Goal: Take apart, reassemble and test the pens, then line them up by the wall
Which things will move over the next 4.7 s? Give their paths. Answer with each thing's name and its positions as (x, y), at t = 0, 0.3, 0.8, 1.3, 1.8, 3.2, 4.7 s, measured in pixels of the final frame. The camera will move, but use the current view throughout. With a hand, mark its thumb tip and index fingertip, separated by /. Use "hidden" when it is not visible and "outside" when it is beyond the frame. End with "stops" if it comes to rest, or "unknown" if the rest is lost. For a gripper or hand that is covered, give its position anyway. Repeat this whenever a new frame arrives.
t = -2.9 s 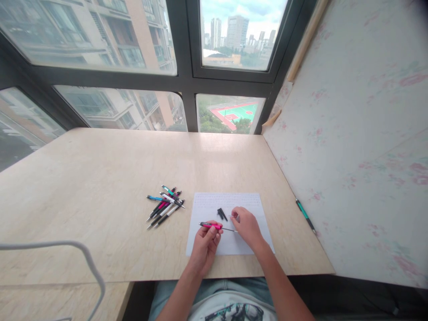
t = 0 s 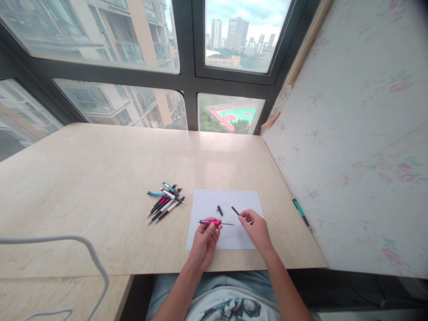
black pen barrel tube: (236, 211) (244, 224) (245, 224) (232, 227) stops
right hand: (241, 217)/(240, 217) (252, 226)/(250, 226) (253, 227)/(250, 226) (241, 230)/(238, 229) (238, 229)/(235, 228) (236, 229)/(235, 227) (237, 227)/(236, 234)

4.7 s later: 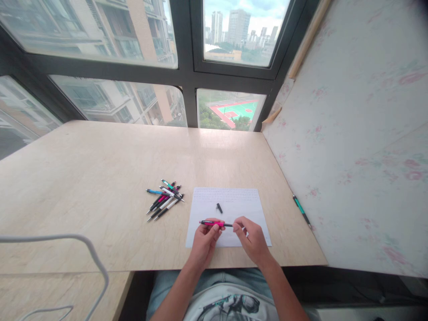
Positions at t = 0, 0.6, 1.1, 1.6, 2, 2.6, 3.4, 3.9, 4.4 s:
black rubber pen grip: (220, 208) (220, 208) (237, 218) (246, 226) (239, 227) hidden hidden hidden hidden
silver pen tip cone: (217, 207) (217, 207) (217, 207) (217, 207) (217, 207) (217, 207) (240, 220) (237, 222) (238, 223)
right hand: (236, 225)/(235, 232) (221, 212)/(220, 202) (242, 223)/(237, 219) (249, 230)/(245, 227) (241, 231)/(237, 228) (223, 213)/(217, 208) (243, 218)/(241, 218) (240, 224)/(236, 223) (241, 226)/(237, 225)

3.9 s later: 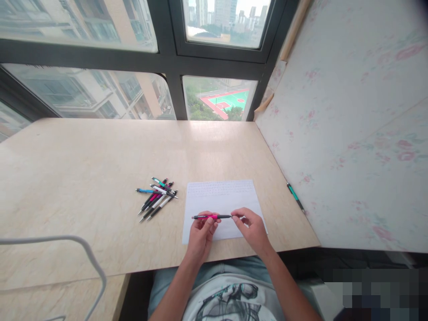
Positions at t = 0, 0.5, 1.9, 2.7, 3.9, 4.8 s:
pink pen: (213, 217) (214, 218) (215, 219) (220, 222) (229, 220) (225, 212)
left hand: (212, 219)/(210, 215) (214, 220)/(212, 217) (217, 221)/(215, 218) (221, 225)/(219, 223) (227, 229)/(228, 227) (225, 225)/(226, 222)
right hand: (235, 218)/(231, 217) (236, 219)/(232, 219) (236, 218)/(238, 233) (225, 221)/(221, 208) (231, 211)/(231, 201) (226, 221)/(225, 217)

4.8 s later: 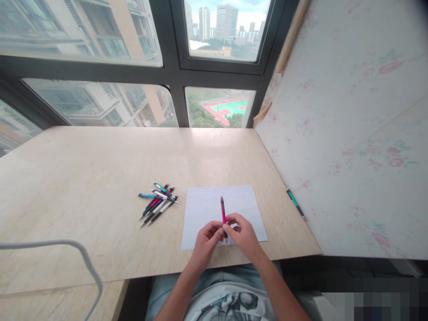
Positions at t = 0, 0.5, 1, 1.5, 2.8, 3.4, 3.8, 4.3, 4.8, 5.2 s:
pink pen: (224, 218) (246, 213) (249, 215) (252, 216) (251, 197) (254, 198) (246, 199) stops
right hand: (225, 226)/(224, 223) (248, 219)/(249, 209) (245, 220)/(259, 198) (249, 220)/(261, 200) (249, 200)/(263, 186) (242, 191)/(247, 198) (234, 194)/(237, 202) stops

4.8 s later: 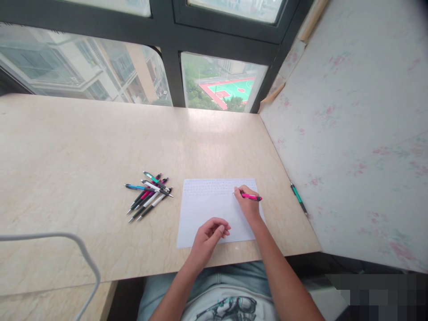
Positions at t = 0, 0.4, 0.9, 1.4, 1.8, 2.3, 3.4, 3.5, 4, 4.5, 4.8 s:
pink pen: (249, 196) (248, 197) (264, 192) (267, 201) (268, 203) (293, 203) (295, 196) (294, 197) (296, 200) stops
left hand: (224, 226)/(228, 228) (225, 227)/(228, 228) (225, 226)/(228, 228) (223, 226)/(226, 225) (223, 225)/(226, 224) (222, 225)/(225, 224) (221, 225)/(224, 224) (221, 226)/(224, 224) (221, 228)/(223, 227) (144, 206)/(148, 199) (133, 195)/(139, 188)
right hand: (237, 189)/(239, 198) (237, 188)/(239, 198) (254, 185)/(250, 179) (265, 199)/(268, 187) (270, 198)/(267, 201) (295, 200)/(289, 198) (298, 203)/(299, 203) (298, 202)/(300, 203) (271, 202)/(270, 201) (266, 203)/(264, 202) (266, 203)/(264, 202)

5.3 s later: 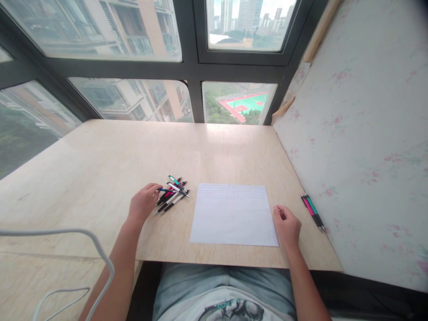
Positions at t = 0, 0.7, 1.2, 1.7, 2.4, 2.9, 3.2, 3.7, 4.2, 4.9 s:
blue pen: (164, 190) (233, 217) (227, 211) (229, 219) (224, 220) (222, 216) (217, 213) (208, 213) (208, 213) (212, 213)
silver pen tip cone: hidden hidden hidden hidden (243, 222) (241, 219) (237, 214) (225, 200) stops
black rubber pen grip: hidden hidden hidden hidden hidden hidden hidden (220, 214) (220, 214) (239, 218)
left hand: (160, 192)/(163, 191) (226, 222)/(232, 217) (220, 214)/(219, 214) (235, 226)/(235, 221) (230, 223)/(231, 221) (229, 219)/(229, 217) (224, 216)/(223, 215) (215, 216)/(215, 215) (214, 216)/(214, 215) (217, 216)/(219, 215)
right hand: (276, 208)/(275, 209) (243, 214)/(240, 216) (245, 214)/(242, 215) (251, 219)/(250, 237) (242, 225)/(242, 222) (241, 219)/(240, 220) (238, 217)/(237, 216) (227, 203)/(223, 203) (234, 204)/(229, 199) (240, 221)/(236, 219)

